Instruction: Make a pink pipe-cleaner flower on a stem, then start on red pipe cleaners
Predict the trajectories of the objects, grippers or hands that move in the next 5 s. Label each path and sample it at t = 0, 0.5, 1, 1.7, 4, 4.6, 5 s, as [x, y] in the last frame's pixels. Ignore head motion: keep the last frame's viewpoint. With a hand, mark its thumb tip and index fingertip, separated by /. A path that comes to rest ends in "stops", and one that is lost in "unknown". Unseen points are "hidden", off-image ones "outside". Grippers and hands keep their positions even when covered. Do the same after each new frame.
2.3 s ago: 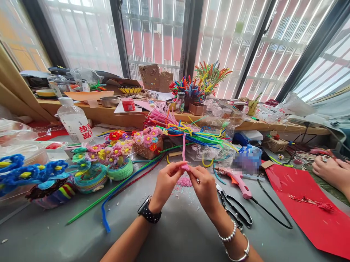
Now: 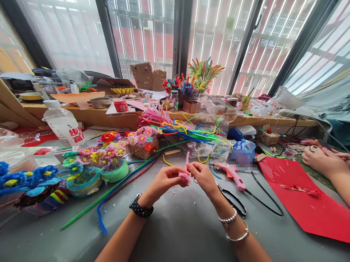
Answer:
pink pipe-cleaner flower: [185, 175] [170, 159] [168, 157] [180, 166] [162, 151] [154, 154] [148, 157]
short yellow pipe cleaner: [165, 160] [165, 160] [165, 160] [165, 160] [165, 161] [172, 158] [170, 166]
left hand: [187, 178]/[189, 176] [174, 162]/[175, 159] [170, 159]/[173, 156] [180, 171]/[177, 165] [157, 157]/[158, 153] unknown
right hand: [187, 164]/[187, 172] [241, 188]/[241, 188] [242, 185]/[240, 186] [179, 166]/[179, 168] [172, 163]/[170, 163] [180, 169]/[179, 168] [177, 173]/[177, 173]

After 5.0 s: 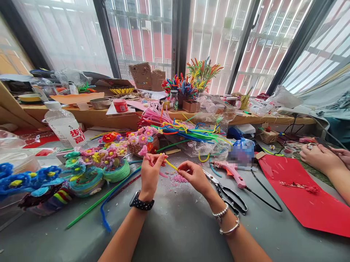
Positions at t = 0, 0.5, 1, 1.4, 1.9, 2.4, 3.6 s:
pink pipe-cleaner flower: [149, 157] [163, 153] [165, 154] [166, 155] [167, 155] [170, 156] [170, 156]
short yellow pipe cleaner: [171, 165] [172, 186] [172, 179] [177, 180] [174, 184] [182, 179] [181, 180]
left hand: [164, 155]/[154, 162] [180, 166]/[166, 167] [182, 170]/[168, 167] [183, 170]/[169, 169] [183, 171]/[169, 169] [186, 171]/[173, 170] [187, 173]/[174, 171]
right hand: [178, 173]/[178, 172] [183, 168]/[180, 161] [185, 168]/[181, 168] [185, 168]/[182, 169] [185, 165]/[184, 173] [185, 165]/[185, 168] [190, 159]/[189, 170]

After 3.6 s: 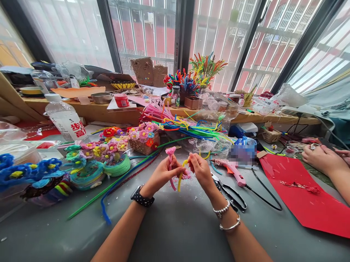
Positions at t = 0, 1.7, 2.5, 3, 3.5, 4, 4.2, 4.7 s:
pink pipe-cleaner flower: [171, 152] [163, 150] [159, 149] [159, 150] [161, 150] [164, 151] stops
short yellow pipe cleaner: [181, 176] [173, 166] [169, 164] [170, 165] [173, 161] stops
small silver scissors: hidden [193, 170] [184, 161] [183, 167] [184, 167] [184, 166] [184, 165] [182, 169]
left hand: [187, 169]/[174, 167] [178, 161]/[166, 163] [173, 158]/[162, 162] [174, 159]/[161, 162] [176, 159]/[164, 163] [177, 160]/[171, 160] stops
right hand: [191, 156]/[190, 166] [202, 175]/[199, 174] [179, 169]/[186, 173] [178, 175]/[189, 176] [180, 175]/[192, 176] [181, 173]/[193, 175] [180, 173]/[191, 175] [177, 170]/[187, 177]

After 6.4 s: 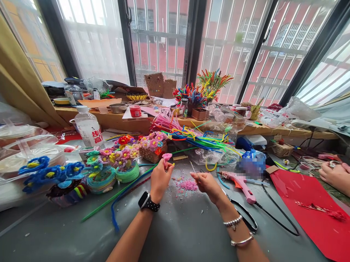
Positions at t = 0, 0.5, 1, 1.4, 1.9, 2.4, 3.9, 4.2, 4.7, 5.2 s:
pink pipe-cleaner flower: [167, 157] [158, 155] [173, 155] [172, 158] [172, 158] [173, 159] [190, 169] [180, 161] [183, 167] [182, 168]
small yellow pipe-cleaner coil: hidden [166, 170] [173, 170] [179, 171] [187, 171] [188, 172] hidden [195, 166] [188, 174] [196, 170]
small silver scissors: [194, 170] [200, 175] [198, 172] [198, 175] hidden hidden hidden [201, 176] stops
left hand: [172, 166]/[170, 169] [159, 165]/[157, 165] [165, 164]/[167, 163] [166, 166]/[168, 165] [187, 171]/[174, 170] [188, 172]/[175, 172] [187, 172]/[186, 174] [180, 168]/[180, 164] [187, 171]/[180, 178] [185, 175]/[181, 178]
right hand: [191, 173]/[200, 184] [199, 174]/[202, 180] [204, 178]/[202, 180] [205, 175]/[202, 177] [190, 173]/[189, 174] [191, 172]/[189, 173] [195, 170]/[194, 171] [198, 167]/[197, 168] [190, 173]/[189, 175] [198, 169]/[198, 171]

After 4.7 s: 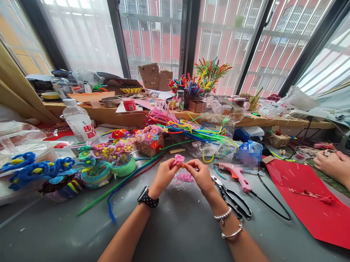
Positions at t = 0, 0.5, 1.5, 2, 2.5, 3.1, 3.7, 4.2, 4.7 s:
pink pipe-cleaner flower: [179, 159] [178, 161] [181, 164] [179, 160] [171, 156] [163, 161] stops
small yellow pipe-cleaner coil: [184, 166] [192, 162] hidden hidden hidden hidden hidden hidden hidden
pink hot glue gun: [236, 174] [236, 174] [236, 174] [236, 173] [228, 168] [236, 162] [215, 164] [212, 170] [210, 170]
left hand: [183, 164]/[176, 170] [181, 168]/[177, 170] [180, 167]/[178, 170] [178, 163]/[176, 166] [167, 160]/[168, 161] [160, 165]/[158, 166] stops
right hand: [186, 165]/[185, 167] [194, 161]/[194, 163] [191, 163]/[190, 163] [247, 189]/[247, 184] [229, 173]/[236, 174] [234, 167]/[238, 172] [218, 171]/[221, 167] [216, 175]/[219, 171] [215, 176]/[217, 171]

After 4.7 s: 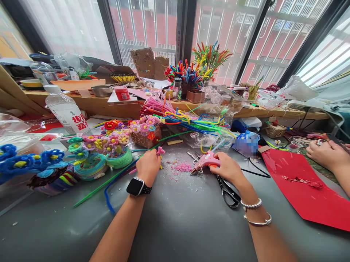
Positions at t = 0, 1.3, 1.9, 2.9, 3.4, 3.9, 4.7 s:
pink pipe-cleaner flower: [160, 151] [160, 148] [181, 147] [187, 152] stops
pink hot glue gun: [208, 161] [212, 154] [221, 144] stops
left hand: [159, 155]/[156, 155] [159, 152]/[154, 148] [177, 152]/[176, 153] [182, 156]/[184, 156] stops
right hand: [212, 166]/[214, 161] [222, 159]/[219, 154] [218, 152]/[226, 145] [217, 152]/[224, 143] [219, 152]/[226, 142] [221, 152]/[225, 142] [217, 152]/[227, 143]

